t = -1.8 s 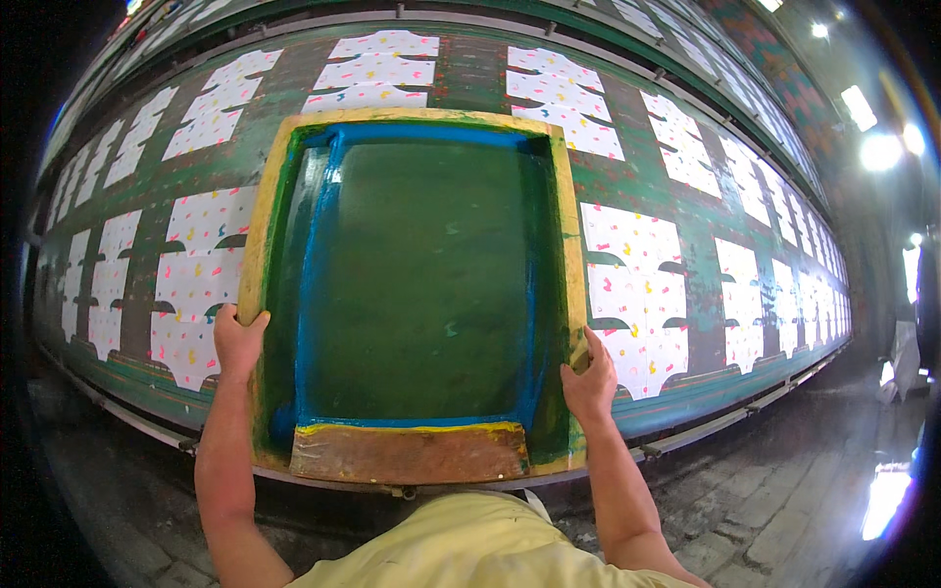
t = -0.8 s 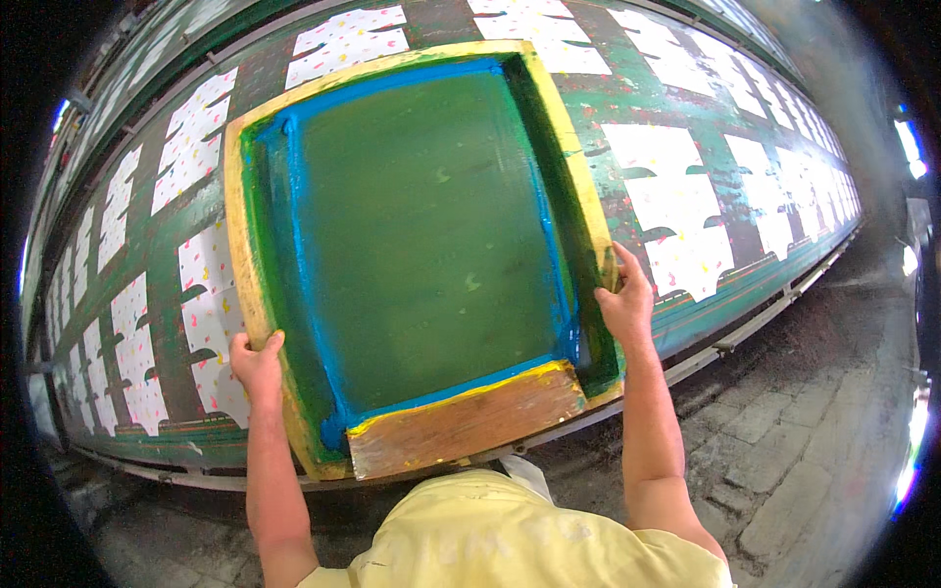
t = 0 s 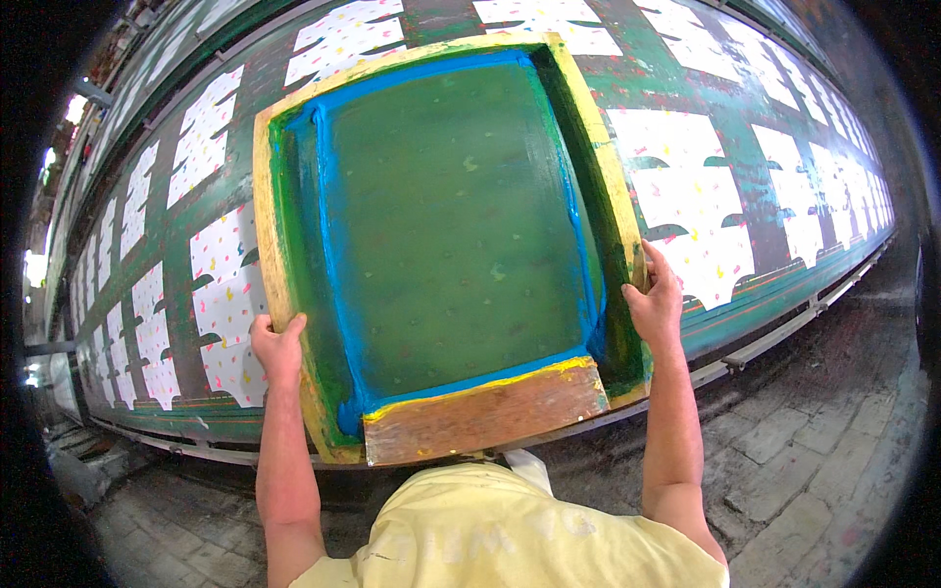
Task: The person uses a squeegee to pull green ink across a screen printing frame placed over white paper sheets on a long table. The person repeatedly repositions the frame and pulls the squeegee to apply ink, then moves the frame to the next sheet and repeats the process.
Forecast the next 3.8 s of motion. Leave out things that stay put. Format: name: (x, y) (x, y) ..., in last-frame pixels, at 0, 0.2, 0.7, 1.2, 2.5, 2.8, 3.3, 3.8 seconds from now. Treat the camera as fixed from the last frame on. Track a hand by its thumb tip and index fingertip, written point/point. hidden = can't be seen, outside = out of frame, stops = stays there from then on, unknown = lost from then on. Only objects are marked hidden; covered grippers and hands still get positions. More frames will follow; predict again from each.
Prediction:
wooden screen printing frame with green mesh: (445, 243) (453, 244) (455, 242) (436, 246) (430, 231) (426, 230) (439, 242) (442, 247)
wooden squeegee: (485, 413) (488, 412) (483, 412) (486, 408) (427, 88) (428, 81) (444, 190) (481, 377)
left hand: (299, 317)/(284, 322) (303, 318)/(288, 320) (315, 326)/(294, 309) (329, 312)/(302, 300) (310, 330)/(297, 312) (309, 332)/(296, 314) (309, 322)/(295, 301) (309, 304)/(287, 288)
right hand: (628, 290)/(644, 242) (629, 293)/(644, 251) (509, 438)/(483, 415) (511, 421)/(476, 402) (435, 94)/(412, 86) (434, 87)/(417, 81) (447, 197)/(430, 190) (483, 384)/(463, 372)

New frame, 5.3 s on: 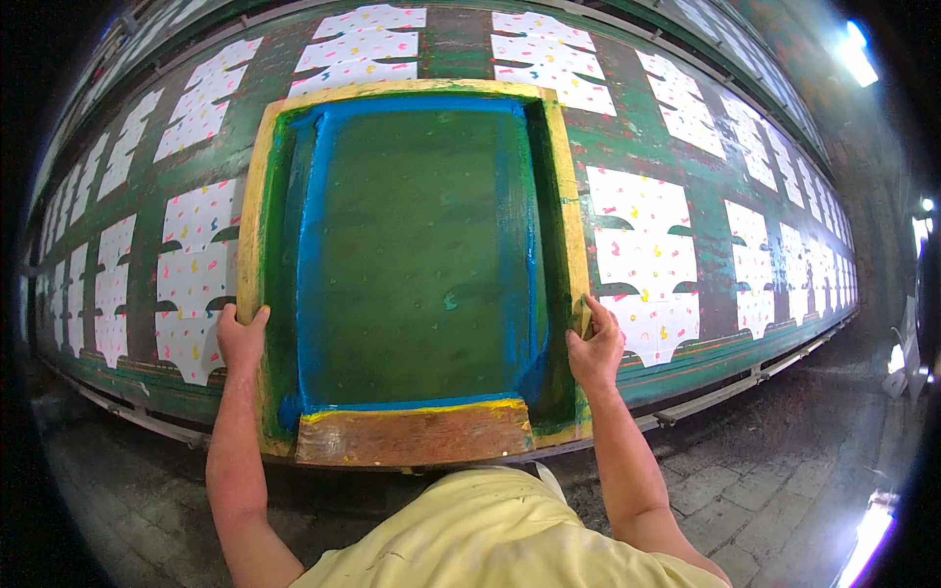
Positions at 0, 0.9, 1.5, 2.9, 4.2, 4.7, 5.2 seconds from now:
wooden screen printing frame with green mesh: (418, 262) (602, 252) (633, 260) (603, 264) (629, 261) (622, 249) (621, 253)
wooden squeegee: (415, 435) (610, 407) (646, 401) (664, 393) (649, 247) (635, 131) (639, 159)
left hand: (263, 312)/(245, 316) (427, 298)/(410, 293) (485, 306)/(470, 307) (499, 309)/(480, 288) (508, 299)/(489, 283) (507, 307)/(495, 293) (504, 306)/(493, 291)
right hand: (572, 332)/(588, 298) (700, 314)/(710, 289) (716, 318)/(725, 294) (671, 416)/(666, 396) (654, 260)/(639, 244) (640, 141)/(624, 126) (644, 163)/(629, 153)

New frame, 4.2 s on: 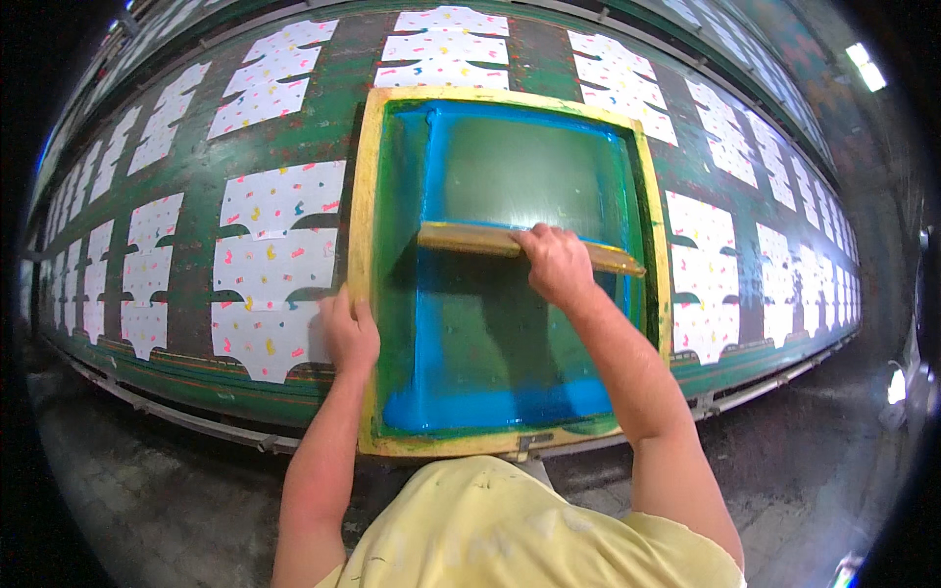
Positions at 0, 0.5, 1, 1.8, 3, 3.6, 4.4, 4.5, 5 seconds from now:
wooden screen printing frame with green mesh: (512, 265) (504, 250) (507, 256) (520, 273) (524, 264) (571, 260) (696, 270) (698, 272) (697, 281)
wooden squeegee: (532, 247) (534, 116) (535, 146) (540, 390) (526, 421) (564, 421) (706, 391) stops
left hand: (360, 302)/(348, 286) (352, 309)/(344, 295) (351, 308)/(343, 294) (374, 290)/(356, 262) (358, 300)/(331, 298) (361, 295)/(348, 291) (587, 305)/(578, 304) (593, 305)/(584, 304) (586, 308)/(572, 303)
right hand: (540, 263)/(518, 243) (539, 127)/(522, 113) (539, 151)/(524, 142) (541, 396)/(523, 381) (644, 333)/(665, 300) (682, 321)/(695, 294) (751, 326)/(760, 306) stops

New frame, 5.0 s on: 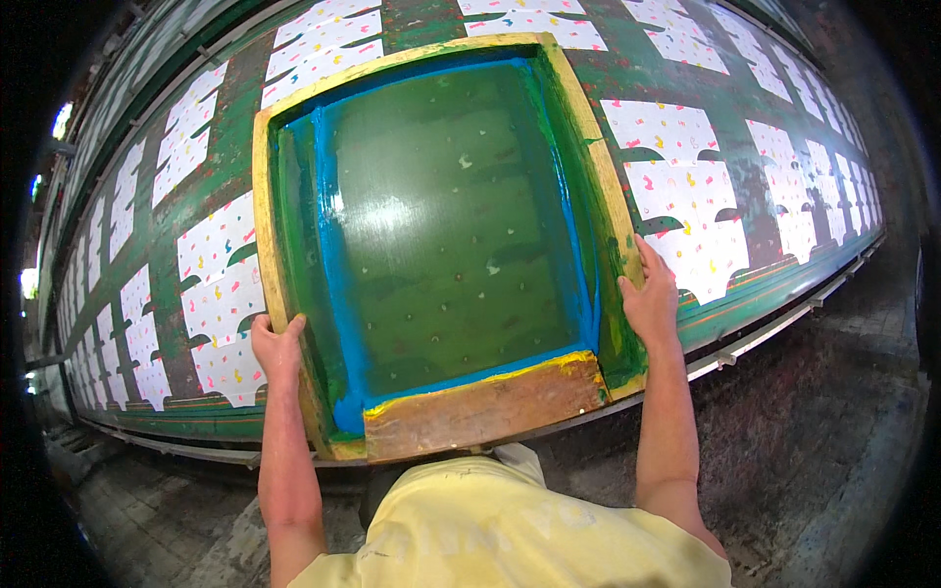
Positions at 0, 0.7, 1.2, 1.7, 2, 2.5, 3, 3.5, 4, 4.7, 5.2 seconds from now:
wooden screen printing frame with green mesh: (445, 240) (440, 238) (415, 237) (416, 227) (414, 232) (401, 223) (432, 232) (441, 240) (446, 220) (444, 231) (453, 221)
wooden squeegee: (485, 409) (480, 392) (483, 400) (446, 232) (431, 128) (427, 73) (443, 167) (481, 349) (484, 398) (484, 403) (492, 414)
left hand: (298, 320)/(284, 319) (314, 315)/(287, 285) (323, 300)/(289, 284) (316, 299)/(287, 290) (310, 304)/(285, 299) (310, 310)/(285, 306) (304, 305)/(284, 297) (304, 294)/(279, 282) (295, 289)/(281, 299) (297, 305)/(279, 317) (296, 318)/(280, 325)
right hand: (619, 281)/(634, 240) (485, 408)/(458, 388) (503, 417)/(464, 394) (466, 248)/(426, 228) (445, 136)/(409, 122) (440, 77)/(411, 65) (444, 178)/(421, 167) (484, 361)/(460, 344) (467, 433)/(464, 396) (615, 279)/(637, 231) (634, 273)/(648, 228)

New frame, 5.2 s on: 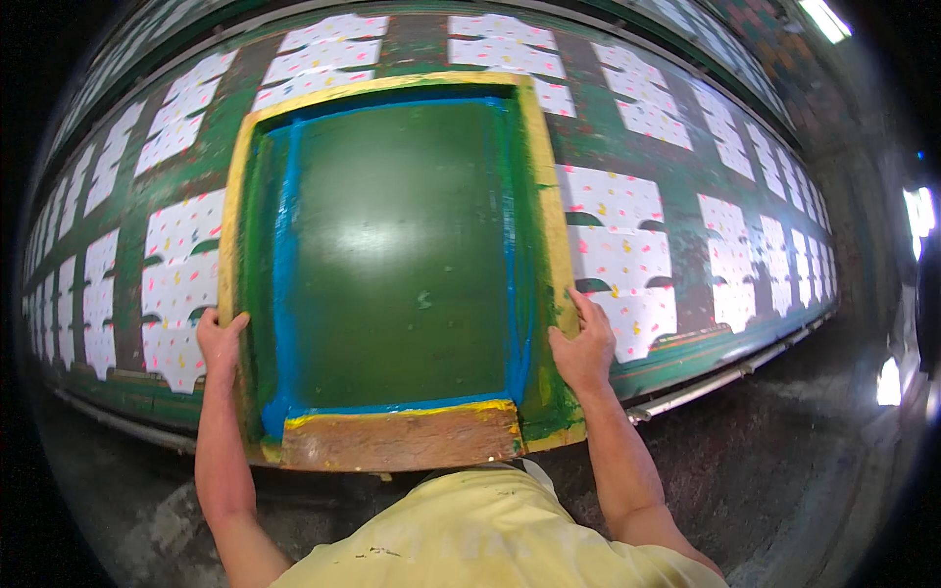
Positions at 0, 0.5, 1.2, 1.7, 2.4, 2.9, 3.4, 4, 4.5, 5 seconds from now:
wooden screen printing frame with green mesh: (394, 257) (526, 247) (603, 253) (611, 258) (598, 258) (608, 256) (600, 254) (592, 248) (603, 257) (611, 260)
wooden squeegee: (403, 438) (543, 412) (625, 395) (631, 393) (636, 376) (631, 375) (612, 211) (592, 130) (617, 214) (631, 355)
left hand: (242, 317)/(227, 321) (345, 298)/(324, 298) (466, 305)/(447, 308) (470, 304)/(450, 310) (488, 313)/(465, 286) (506, 306)/(471, 280) (499, 299)/(471, 293) (498, 305)/(468, 299) (494, 294)/(470, 293) (497, 292)/(466, 276)
right hand: (554, 329)/(573, 289) (649, 310)/(664, 280) (692, 313)/(703, 288) (692, 318)/(703, 293) (639, 390)/(623, 375) (642, 385)/(628, 373) (620, 218)/(601, 203) (607, 135)/(585, 119) (621, 220)/(602, 205) (637, 363)/(623, 349)

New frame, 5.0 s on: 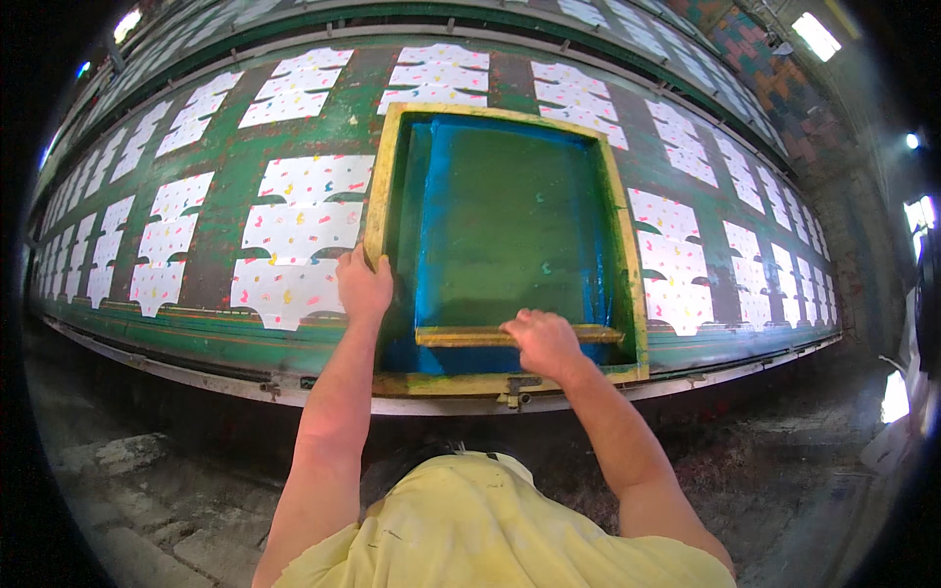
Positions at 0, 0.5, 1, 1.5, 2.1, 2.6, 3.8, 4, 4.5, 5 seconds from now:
wooden screen printing frame with green mesh: (503, 240) (505, 237) (511, 244) (516, 241) (618, 244) (661, 256) (654, 263) (661, 262) (662, 261) (662, 252)
wooden squeegee: (518, 335) (515, 366) (506, 375) (511, 379) (624, 363) (674, 365) (691, 347) (691, 347) (685, 337) (666, 220)
left hand: (384, 260)/(361, 245) (376, 257)/(347, 262) (368, 260)/(342, 268) (364, 274)/(345, 274) (483, 262)/(470, 260) (568, 283)/(553, 283) (580, 293)/(554, 263) (585, 292)/(560, 261) (586, 284)/(566, 259) (589, 291)/(583, 265)
right hand: (524, 345)/(508, 328) (509, 400)/(511, 365) (617, 315)/(636, 285) (627, 309)/(637, 282) (697, 304)/(705, 283) (723, 315)/(730, 295) (699, 356)/(689, 342) (696, 354)/(683, 342) (691, 343)/(681, 327) (668, 226)/(656, 213)

